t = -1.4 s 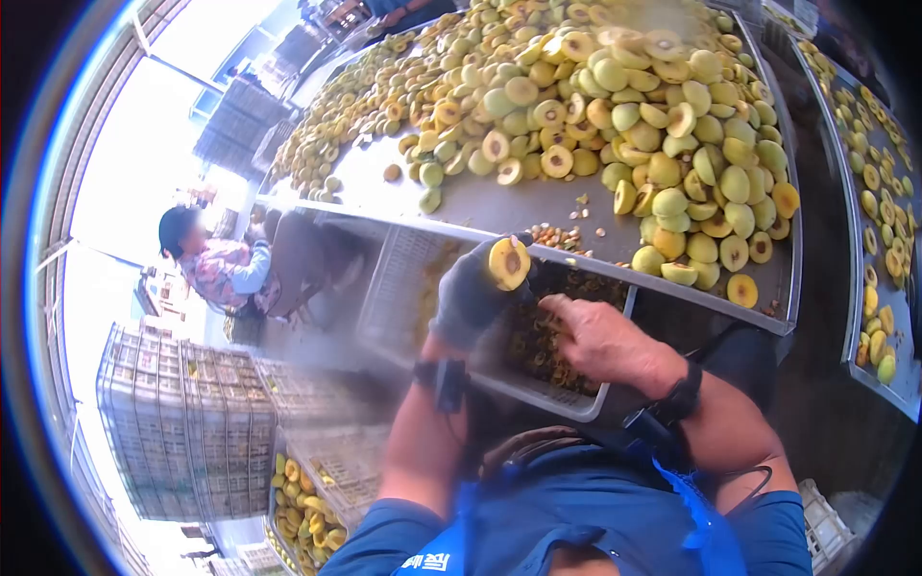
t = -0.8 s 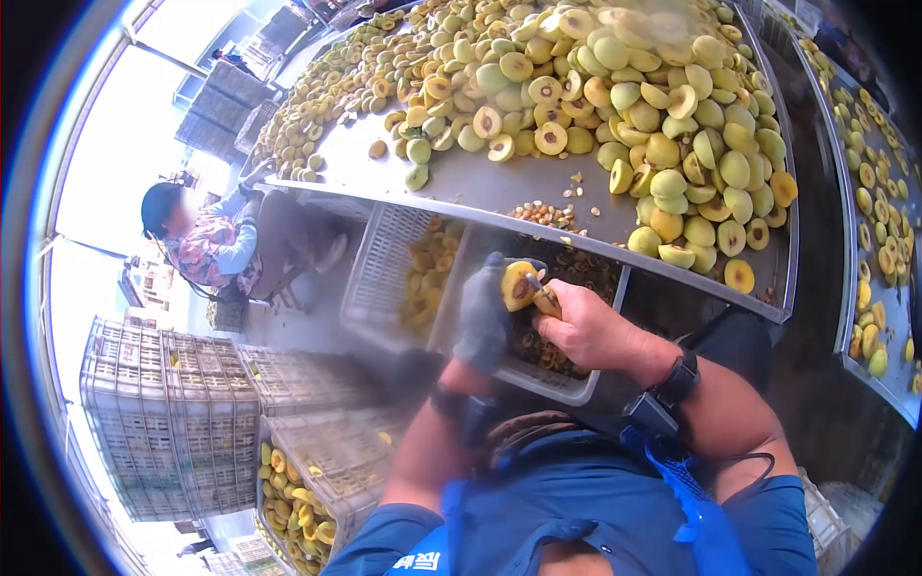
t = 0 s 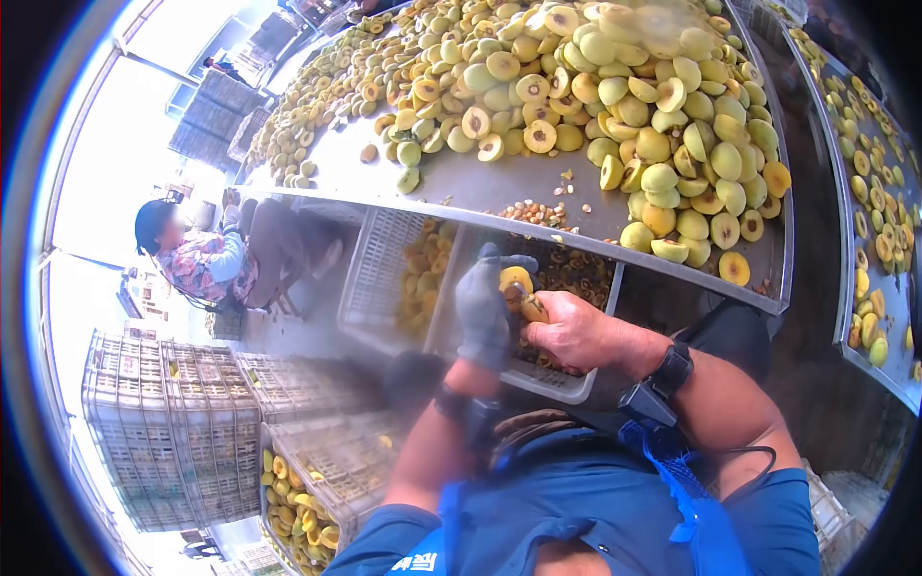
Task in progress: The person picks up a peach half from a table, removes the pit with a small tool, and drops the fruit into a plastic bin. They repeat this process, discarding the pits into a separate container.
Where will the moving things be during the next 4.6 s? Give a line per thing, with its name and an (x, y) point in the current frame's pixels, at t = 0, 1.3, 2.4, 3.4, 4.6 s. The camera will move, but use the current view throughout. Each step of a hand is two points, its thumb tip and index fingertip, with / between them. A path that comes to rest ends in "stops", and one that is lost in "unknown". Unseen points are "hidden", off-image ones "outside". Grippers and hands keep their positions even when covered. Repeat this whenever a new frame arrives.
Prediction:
small wooden-handled pitting tool: (529, 305) (528, 321) (534, 312) (551, 293) (552, 271)
yellow-green peach half: (611, 171) (611, 171) (611, 171) (554, 249) (541, 255)
left hand: (488, 249)/(524, 259) (487, 258)/(528, 265) (412, 220)/(406, 213) (534, 208)/(565, 204) (515, 222)/(539, 227)
right hand: (523, 330)/(519, 323) (518, 347)/(520, 348) (537, 335)/(543, 311) (553, 310)/(554, 290) (559, 291)/(568, 277)

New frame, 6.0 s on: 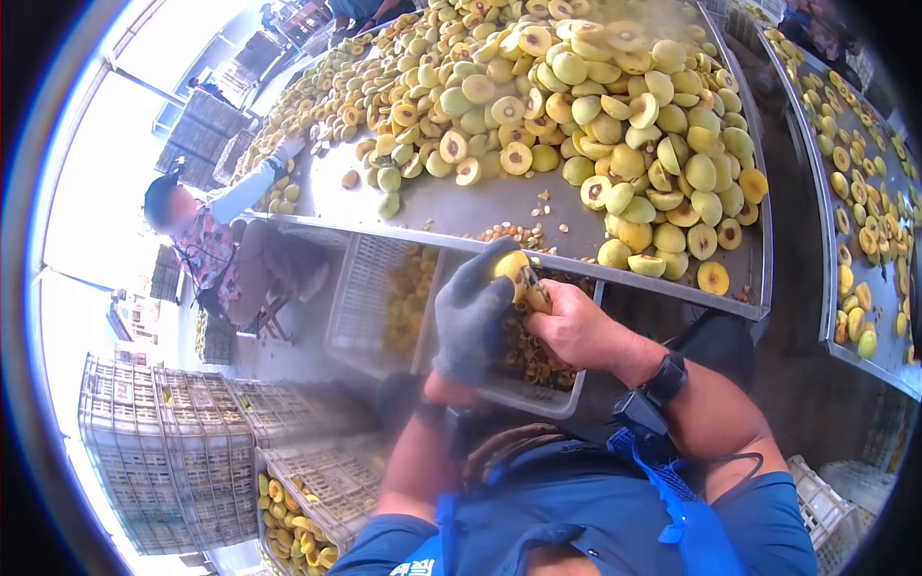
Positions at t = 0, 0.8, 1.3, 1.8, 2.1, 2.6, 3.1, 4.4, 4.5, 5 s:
small wooden-handled pitting tool: (534, 291) (527, 294) (534, 299) (529, 310) (525, 318) (527, 302) (526, 326) (505, 351) (511, 341) (537, 301)
yellow-green peach half: (511, 274) (515, 287) (518, 273) (512, 283) (521, 284) (527, 280) (523, 300) (478, 314) (467, 311) (439, 306)
left hand: (509, 280)/(505, 244) (517, 261)/(519, 233) (529, 273)/(530, 246) (528, 294)/(533, 259) (527, 296)/(542, 264) (506, 256)/(511, 251) (514, 275)/(523, 272) (473, 284)/(492, 281) (481, 291)/(480, 273) (455, 304)/(443, 286)
right hand: (528, 314)/(523, 305) (518, 312)/(516, 295) (531, 331)/(513, 326) (510, 325)/(508, 320) (515, 341)/(499, 318) (524, 316)/(532, 303) (510, 351)/(498, 347) (493, 376)/(501, 371) (500, 366)/(510, 364) (521, 326)/(532, 322)

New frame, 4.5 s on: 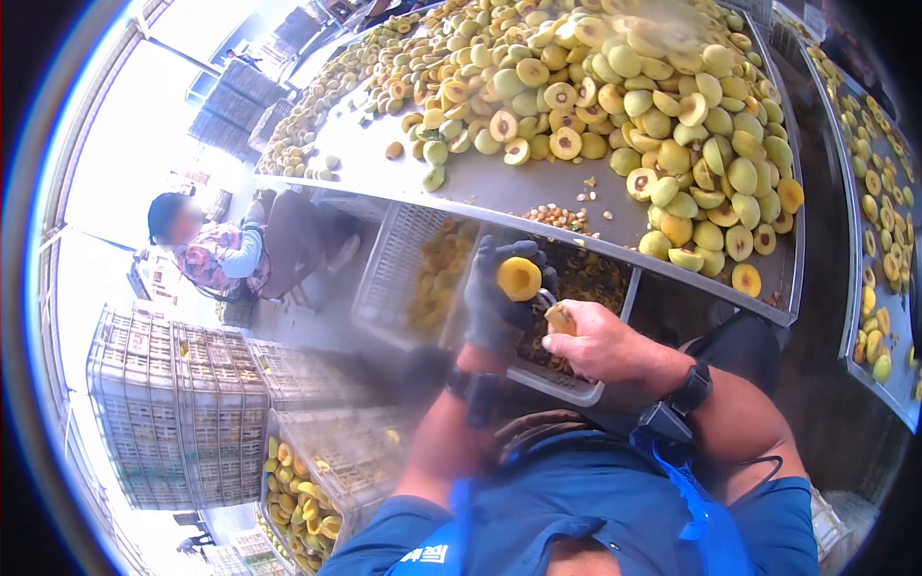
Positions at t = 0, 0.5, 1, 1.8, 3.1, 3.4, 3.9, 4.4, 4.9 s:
small wooden-handled pitting tool: (556, 314) (585, 277) (622, 275) (622, 249) (578, 299) (567, 319) (576, 308) (658, 233) (625, 251)
yellow-green peach half: (519, 278) (481, 279) hidden hidden hidden hidden hidden hidden hidden
yellow-green peach half: (664, 192) (664, 192) (664, 192) (607, 228) (584, 270) (521, 274) hidden hidden hidden
peach half with dark pit: (643, 183) (643, 183) (643, 183) (643, 183) (643, 183) (643, 183) (643, 183) (643, 197) (610, 227)
left hand: (532, 261)/(530, 246) (496, 278)/(485, 259) (660, 199)/(650, 160) (614, 241)/(615, 194) (597, 259)/(600, 245) (511, 245)/(528, 246) (570, 166)/(564, 149) (650, 202)/(636, 183) (613, 239)/(613, 209)
right hand: (543, 338)/(552, 337) (567, 300)/(579, 297) (612, 290)/(623, 275) (629, 268)/(631, 252) (565, 330)/(579, 336) (558, 350)/(569, 351) (575, 322)/(577, 302) (652, 246)/(659, 238) (626, 263)/(640, 258)

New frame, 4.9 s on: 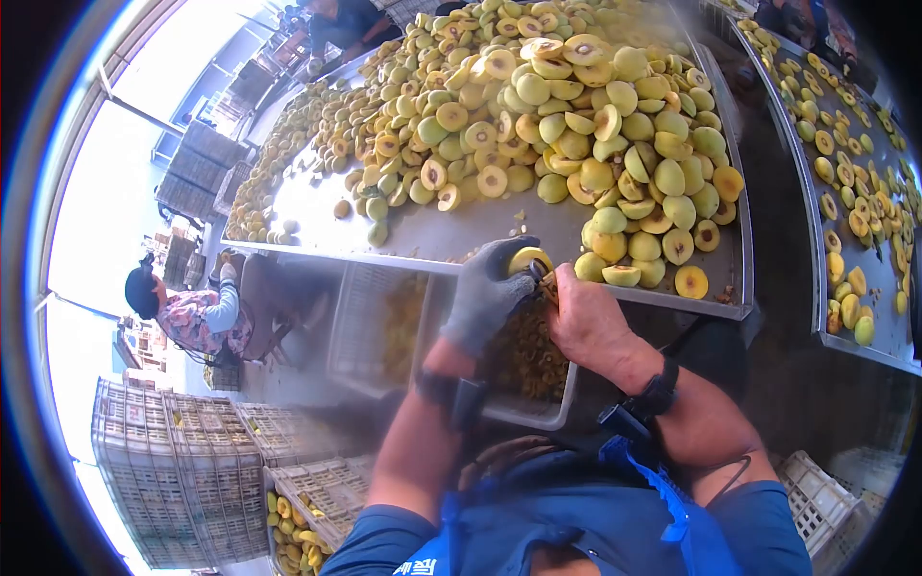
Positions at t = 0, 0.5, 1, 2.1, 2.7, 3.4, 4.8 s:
small wooden-handled pitting tool: (546, 284) (526, 292) (523, 293) (509, 326) (512, 332) (497, 364) (542, 285)
peach half with dark pit: (529, 264) (507, 278) (504, 280) (496, 302) (507, 303) (421, 305) hidden
pale green peach half: (609, 220) (609, 220) (609, 220) (609, 220) (609, 220) (609, 220) (525, 261)
left hand: (531, 275)/(530, 245) (513, 292)/(509, 260) (510, 295)/(508, 265) (478, 283)/(494, 269) (491, 293)/(503, 276) (431, 296)/(422, 279) (522, 273)/(519, 246)
right hand: (548, 296)/(563, 288) (536, 313)/(546, 299) (526, 313)/(537, 293) (502, 352)/(484, 341) (498, 353)/(494, 345) (494, 391)/(501, 385) (546, 304)/(552, 297)

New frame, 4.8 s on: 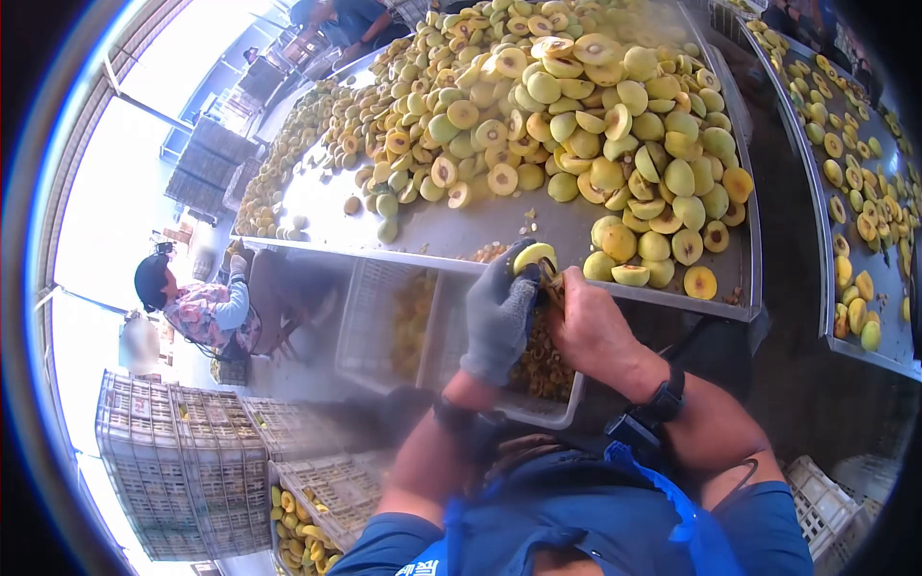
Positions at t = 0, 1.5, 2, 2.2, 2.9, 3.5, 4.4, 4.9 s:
small wooden-handled pitting tool: (552, 284) (556, 298) (566, 284) (540, 298) (532, 322) (571, 278) (538, 303) (531, 319)
golden yellow peach half: (619, 242) (625, 239) (503, 247) (512, 278) hidden hidden hidden hidden
yellow-green peach half: (605, 230) (605, 230) (605, 230) (605, 230) (605, 230) (593, 208) (510, 282) (507, 305)
left hand: (531, 271)/(529, 244) (624, 254)/(623, 211) (509, 249)/(516, 220) (529, 277)/(528, 246) (405, 282)/(404, 271) (600, 220)/(591, 200) (498, 298)/(504, 254) (505, 291)/(521, 271)
right hand: (555, 303)/(561, 295) (547, 316)/(556, 293) (558, 298)/(564, 288) (530, 313)/(538, 301) (527, 337)/(535, 325) (564, 291)/(572, 277) (527, 318)/(522, 304) (535, 335)/(540, 319)

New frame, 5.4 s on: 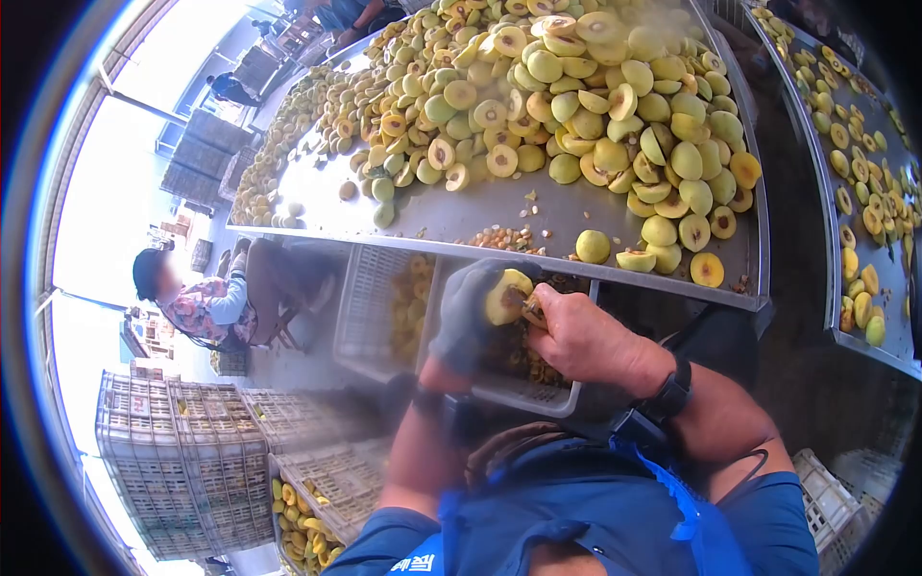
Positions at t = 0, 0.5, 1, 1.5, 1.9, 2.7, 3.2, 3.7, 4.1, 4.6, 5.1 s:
small wooden-handled pitting tool: (532, 308) (525, 321) (519, 323) (525, 341) (524, 320) (561, 273) (523, 310) (522, 312) (522, 303) (515, 313) (519, 313)
yellow-green peach half: (507, 297) (510, 304) (512, 296) (428, 297) hidden hidden hidden hidden hidden hidden hidden
yellow-green peach half: (592, 246) (592, 246) (592, 246) (592, 246) (592, 246) (495, 262) (501, 296) (499, 299) (499, 296) (499, 301) (506, 295)
left hand: (506, 291)/(507, 267) (514, 285)/(521, 274) (497, 275)/(509, 271) (413, 275)/(427, 265) (447, 231)/(443, 220) (486, 257)/(501, 231) (490, 292)/(506, 264) (498, 294)/(506, 265) (489, 286)/(508, 265) (486, 277)/(505, 270) (488, 275)/(512, 264)
right hand: (532, 326)/(537, 307) (515, 346)/(508, 329) (511, 352)/(518, 351) (524, 371)/(528, 356) (533, 331)/(540, 317) (545, 294)/(547, 289) (525, 331)/(521, 316) (519, 332)/(518, 316) (532, 322)/(534, 306) (518, 331)/(522, 312) (519, 338)/(515, 315)

